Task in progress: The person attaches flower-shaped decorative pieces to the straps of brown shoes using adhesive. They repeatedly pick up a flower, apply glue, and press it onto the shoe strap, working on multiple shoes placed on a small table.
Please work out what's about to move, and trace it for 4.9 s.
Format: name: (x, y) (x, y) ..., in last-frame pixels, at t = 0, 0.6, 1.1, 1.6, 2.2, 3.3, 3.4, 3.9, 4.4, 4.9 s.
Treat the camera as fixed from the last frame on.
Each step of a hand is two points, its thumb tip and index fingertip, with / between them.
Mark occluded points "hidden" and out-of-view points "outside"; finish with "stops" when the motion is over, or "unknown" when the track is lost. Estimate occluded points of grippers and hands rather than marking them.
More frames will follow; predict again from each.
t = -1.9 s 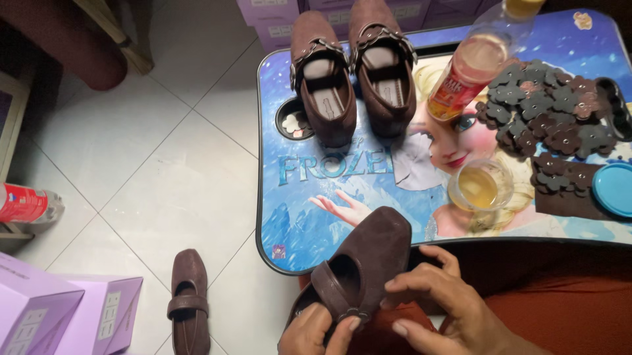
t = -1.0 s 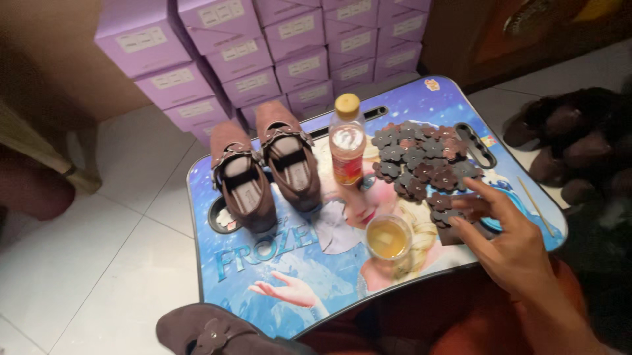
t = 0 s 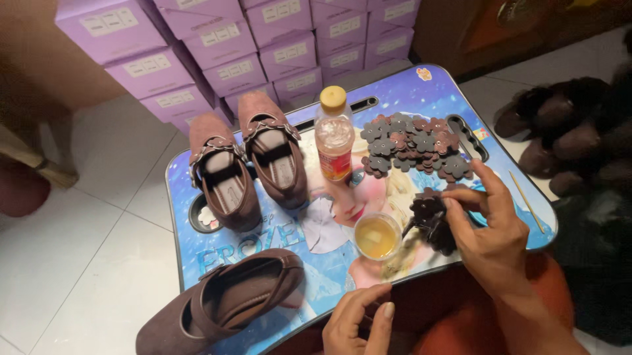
dark leather flower: hidden (462, 185) (464, 185) (493, 188) (468, 197) (361, 309) (361, 311) (358, 311) (358, 304) (355, 304)
small bunch of leather flowers: (431, 211) (451, 199) stops
left hand: (387, 309)/(382, 292) (358, 308)/(355, 295) (359, 312)/(357, 301) (491, 206)/(482, 175) (452, 209)/(446, 187) (357, 326)/(357, 316) (355, 333)/(359, 323) (358, 325)/(355, 316) (353, 315)/(347, 300) (352, 309)/(338, 285)
right hand: (454, 204)/(485, 165) (487, 193)/(510, 150) (462, 196)/(483, 146) (500, 190)/(528, 138) (503, 199)/(547, 134) (376, 273)/(377, 230) (377, 276)/(376, 231) (383, 270)/(380, 229) (376, 275)/(378, 233) (383, 284)/(390, 239)

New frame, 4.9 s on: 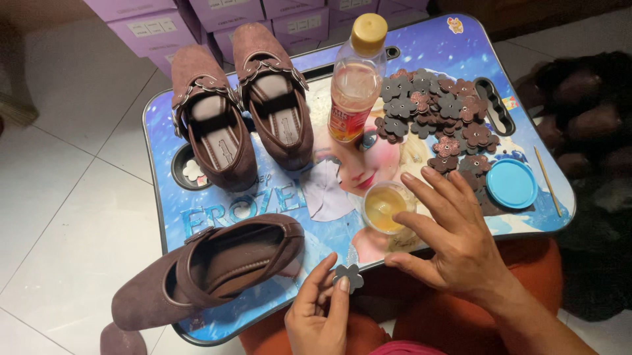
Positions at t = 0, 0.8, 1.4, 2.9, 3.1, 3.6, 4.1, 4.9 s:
brown strap shoe: (210, 271) (210, 271) (210, 271) (257, 244) (285, 276) (285, 282) (282, 288) (293, 317)
dark leather flower: (348, 277) (369, 282) (374, 286) (284, 314) (276, 331) (286, 312) (280, 316) outside
left hand: (345, 283)/(332, 258) (355, 292)/(343, 257) (357, 295)/(339, 257) (247, 302)/(219, 294) (271, 332)/(240, 320) (299, 342)/(253, 319) (293, 337)/(259, 326) outside
right hand: (388, 264)/(400, 217) (398, 301)/(381, 279) (395, 311)/(377, 287) (308, 320)/(293, 258) (304, 323)/(287, 265) (307, 303)/(297, 256) (302, 307)/(298, 269) outside/(294, 306)

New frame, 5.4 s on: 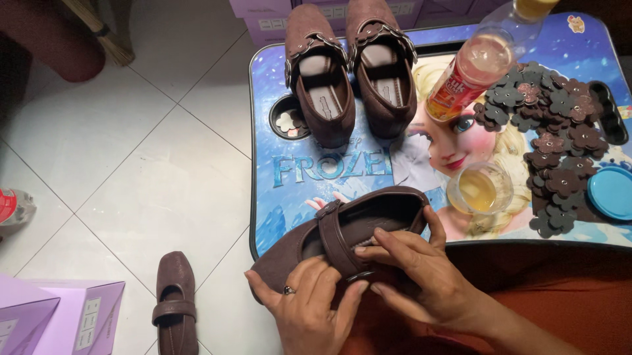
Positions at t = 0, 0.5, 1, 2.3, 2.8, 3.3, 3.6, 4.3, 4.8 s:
brown strap shoe: (341, 240) (340, 239) (336, 242) (321, 213) stops
dark leather flower: hidden hidden hidden hidden (594, 140) (587, 140) (618, 125) outside outside
left hand: (361, 282)/(339, 273) (357, 279)/(340, 278) (346, 282)/(334, 278) unknown
right hand: (374, 289)/(378, 228) (370, 276)/(373, 222) (362, 287)/(361, 228) (581, 193)/outside (591, 157)/outside (574, 155)/(627, 97) (626, 137)/outside outside outside

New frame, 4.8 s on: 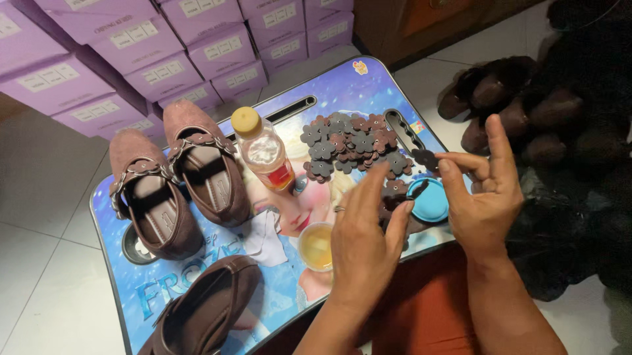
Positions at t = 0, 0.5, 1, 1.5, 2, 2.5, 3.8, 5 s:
dark leather flower: (426, 159) (323, 269) (312, 316) (310, 302) (320, 305) (324, 320) (322, 329) (208, 328)
left hand: (409, 206)/(388, 177) (315, 271)/(311, 259) (303, 318)/(299, 305) (300, 312)/(295, 290) (304, 321)/(298, 292) (308, 329)/(299, 294) (300, 339)/(297, 306) (190, 349)/(161, 315)
right hand: (440, 165)/(488, 124) (361, 266)/(357, 232) (317, 285)/(318, 243) (328, 306)/(341, 264) (331, 322)/(308, 307) (336, 331)/(310, 313) (338, 347)/(319, 338) (210, 325)/(180, 283)

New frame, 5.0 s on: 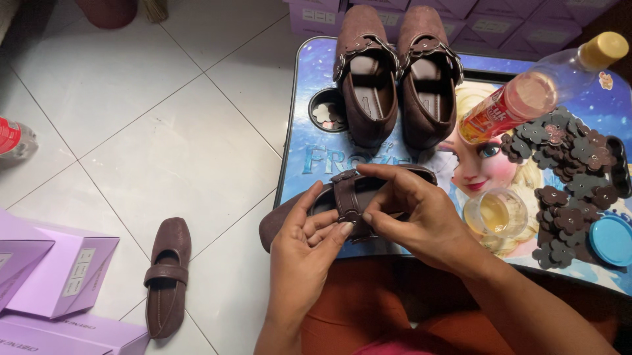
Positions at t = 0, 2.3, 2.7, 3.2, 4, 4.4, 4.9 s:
brown strap shoe: (341, 207) (331, 217) stops
dark leather flower: hidden (612, 204) (611, 253) (472, 225) (421, 260) (433, 258) (453, 266)
left hand: (344, 226)/(319, 185) (366, 237)/(350, 207) (585, 250)/(573, 199) (466, 233)/(465, 216) (419, 263)/(415, 247) (426, 259)/(419, 230) (441, 268)/(434, 234)
right hand: (370, 219)/(362, 169) (606, 213)/outside (621, 265)/outside (594, 228)/outside (484, 261)/(504, 223) (519, 301)/(522, 268) (489, 282)/(487, 257)

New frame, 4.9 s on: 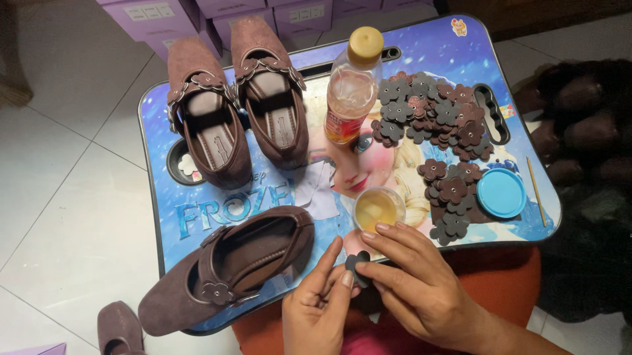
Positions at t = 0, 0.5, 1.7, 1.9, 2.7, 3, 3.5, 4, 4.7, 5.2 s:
brown strap shoe: (229, 269) (229, 269) (229, 269) (229, 269) (229, 269) (229, 269) (252, 248) (253, 263) (245, 279) (245, 280)
dark leather flower: (216, 293) (216, 293) (216, 293) (216, 293) (216, 293) (216, 293) (216, 292) (245, 309) (241, 329) (242, 329)
dark leather flower: (359, 267) (363, 277) (360, 270) (361, 273) (360, 295) (342, 278) (312, 275) (293, 295) (264, 292) (268, 298)
left hand: (348, 275)/(336, 240) (346, 278)/(331, 239) (350, 284)/(324, 238) (351, 285)/(326, 240) (345, 307)/(333, 254) (314, 329)/(314, 321) (197, 256)/(194, 241) (234, 272)/(225, 239) (235, 293)/(223, 250) (237, 296)/(225, 251)
right hand: (380, 284)/(364, 264) (389, 300)/(375, 282) (387, 297)/(370, 279) (387, 291)/(371, 271) (379, 290)/(377, 260) (363, 279)/(354, 225) (336, 271)/(327, 207) (317, 285)/(302, 222) (285, 283)/(269, 224) (292, 287)/(281, 225)

